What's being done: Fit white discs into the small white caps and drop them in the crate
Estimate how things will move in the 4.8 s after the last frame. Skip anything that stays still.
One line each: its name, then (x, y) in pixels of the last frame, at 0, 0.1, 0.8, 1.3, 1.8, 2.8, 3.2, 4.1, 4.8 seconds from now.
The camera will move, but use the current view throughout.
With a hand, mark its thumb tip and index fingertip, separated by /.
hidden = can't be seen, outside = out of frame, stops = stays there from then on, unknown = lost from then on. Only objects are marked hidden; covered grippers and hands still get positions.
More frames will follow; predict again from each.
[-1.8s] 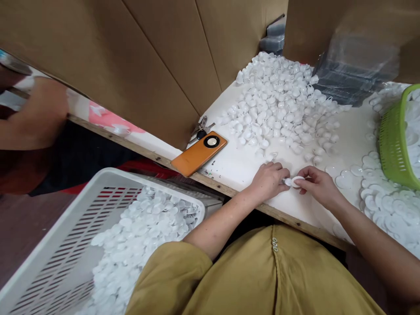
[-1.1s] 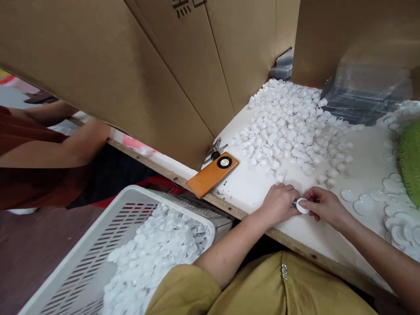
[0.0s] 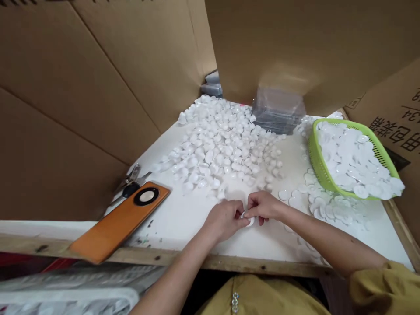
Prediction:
white disc: (248, 219) (249, 217) (96, 306) hidden hidden hidden hidden hidden hidden
white disc: hidden hidden hidden (280, 203) (282, 198) (255, 222) (254, 218) hidden hidden
white disc: hidden hidden hidden hidden hidden hidden hidden (276, 196) (258, 218)
left hand: (247, 220)/(242, 218) (247, 220)/(242, 218) (105, 305)/outside (231, 210)/(234, 206) (256, 205)/(258, 200) (258, 234)/(255, 222) (259, 229)/(254, 220) (195, 251)/(195, 241) (253, 224)/(254, 217)
right hand: (241, 216)/(250, 210) (241, 217)/(251, 210) (283, 194)/(283, 194) (279, 201)/(279, 199) (281, 201)/(280, 201) (253, 220)/(260, 218) (252, 219)/(258, 217) (278, 197)/(276, 195) (256, 217)/(260, 213)

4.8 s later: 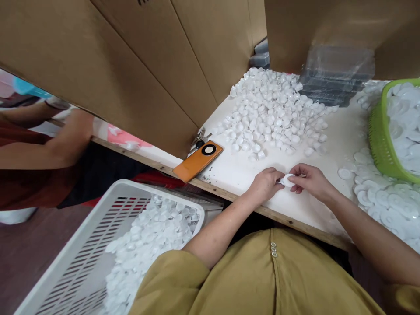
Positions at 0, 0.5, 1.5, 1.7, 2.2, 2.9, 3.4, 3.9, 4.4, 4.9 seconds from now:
white disc: (345, 173) (345, 173) (343, 174) (324, 176) (301, 178) (287, 182) (285, 183) (284, 182) (286, 186) hidden
right hand: (286, 178)/(291, 177) (282, 180)/(286, 175) (339, 174)/(346, 173) (323, 173)/(327, 172) (300, 175)/(299, 174) (283, 180)/(291, 181) (282, 182)/(290, 182) (283, 182)/(289, 180) (307, 170)/(310, 172) (338, 172)/(344, 171)

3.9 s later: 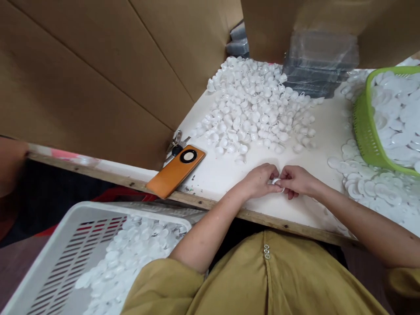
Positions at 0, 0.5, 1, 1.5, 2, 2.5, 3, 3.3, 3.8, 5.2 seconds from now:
white disc: hidden hidden (329, 164) (304, 181) (270, 181) (269, 180) (268, 179) (264, 181) hidden hidden
left hand: (281, 190)/(277, 179) (281, 194)/(280, 187) (153, 231)/(149, 225) (250, 168)/(249, 165) (272, 186)/(266, 179) (271, 190)/(267, 179) (270, 185)/(265, 178) (266, 187)/(266, 183) (127, 245)/(120, 238) (264, 179)/(267, 172)
right hand: (276, 183)/(282, 180) (301, 169)/(303, 170) (330, 166)/(335, 165) (304, 180)/(303, 177) (270, 179)/(273, 178) (267, 179)/(273, 177) (268, 180)/(270, 174) (293, 167)/(296, 170) (304, 145)/(304, 146) (312, 172)/(314, 168)

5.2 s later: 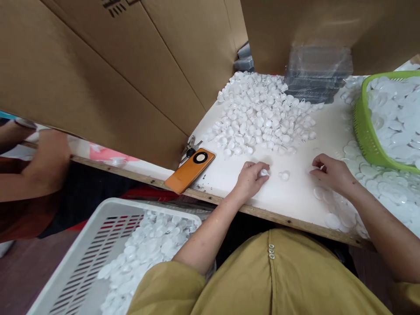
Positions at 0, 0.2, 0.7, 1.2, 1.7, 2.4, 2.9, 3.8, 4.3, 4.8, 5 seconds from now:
small white cap: (264, 172) (267, 178) (282, 179) hidden hidden hidden hidden hidden hidden hidden hidden
white disc: (314, 170) (303, 172) (302, 176) (283, 180) (283, 179) hidden hidden hidden hidden hidden hidden
small white cap: (284, 176) (284, 176) (284, 176) (284, 176) (284, 176) (284, 176) (284, 176) (268, 180) hidden hidden hidden
white disc: hidden hidden hidden hidden hidden hidden hidden (309, 179) (270, 177) stops
left hand: (266, 178)/(269, 171) (273, 184)/(273, 168) (283, 185)/(284, 178) (288, 183)/(282, 178) (286, 187)/(282, 178) (286, 187)/(287, 181) (142, 257)/(138, 254) (267, 186)/(271, 178) (272, 185)/(269, 179) stops
right hand: (313, 171)/(313, 167) (305, 172)/(302, 172) (298, 176)/(301, 175) (280, 177)/(286, 177) (279, 178)/(287, 176) (329, 148)/(338, 140) (302, 178)/(296, 169) (308, 179)/(315, 178) (270, 176)/(272, 176) (267, 179)/(273, 176) (267, 179)/(272, 176)

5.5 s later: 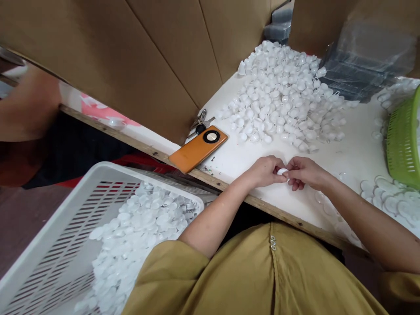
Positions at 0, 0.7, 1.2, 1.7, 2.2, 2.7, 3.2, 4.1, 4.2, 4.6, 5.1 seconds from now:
white disc: hidden hidden hidden hidden hidden (304, 168) (293, 175) stops
left hand: (285, 179)/(283, 173) (285, 183)/(282, 172) (275, 182)/(273, 173) unknown
right hand: (282, 175)/(288, 171) (280, 172)/(287, 171) (285, 166)/(290, 166) (291, 160)/(299, 165) (303, 173)/(307, 170) (303, 169)/(304, 170) (291, 175)/(297, 172) (290, 176)/(297, 172) (289, 176)/(297, 172) (288, 176)/(296, 171) (287, 173)/(296, 171)

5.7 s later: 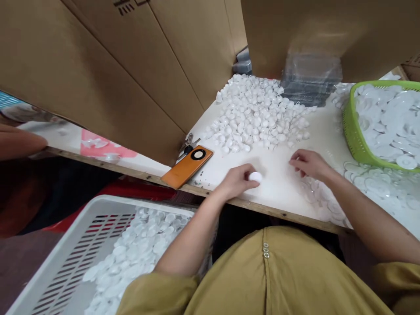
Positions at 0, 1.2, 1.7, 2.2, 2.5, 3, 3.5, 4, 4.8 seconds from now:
small white cap: hidden hidden (275, 163) (276, 172) (279, 174) hidden hidden hidden hidden
white disc: hidden hidden (300, 158) (298, 166) (299, 162) (279, 173) (278, 171) (278, 172) (273, 166)
left hand: (255, 185)/(252, 179) (271, 161)/(276, 157) (275, 168)/(279, 160) (275, 177)/(277, 169) (279, 179)/(278, 171) (279, 178)/(278, 173) (281, 175)/(275, 172) (279, 176)/(281, 167) (275, 169)/(278, 162)
right hand: (289, 164)/(292, 165) (309, 166)/(300, 163) (306, 164)/(303, 165) (296, 170)/(295, 163) (295, 164)/(296, 161) (275, 172)/(281, 169) (276, 174)/(282, 167) (282, 163)/(287, 166) (308, 145)/(316, 136)

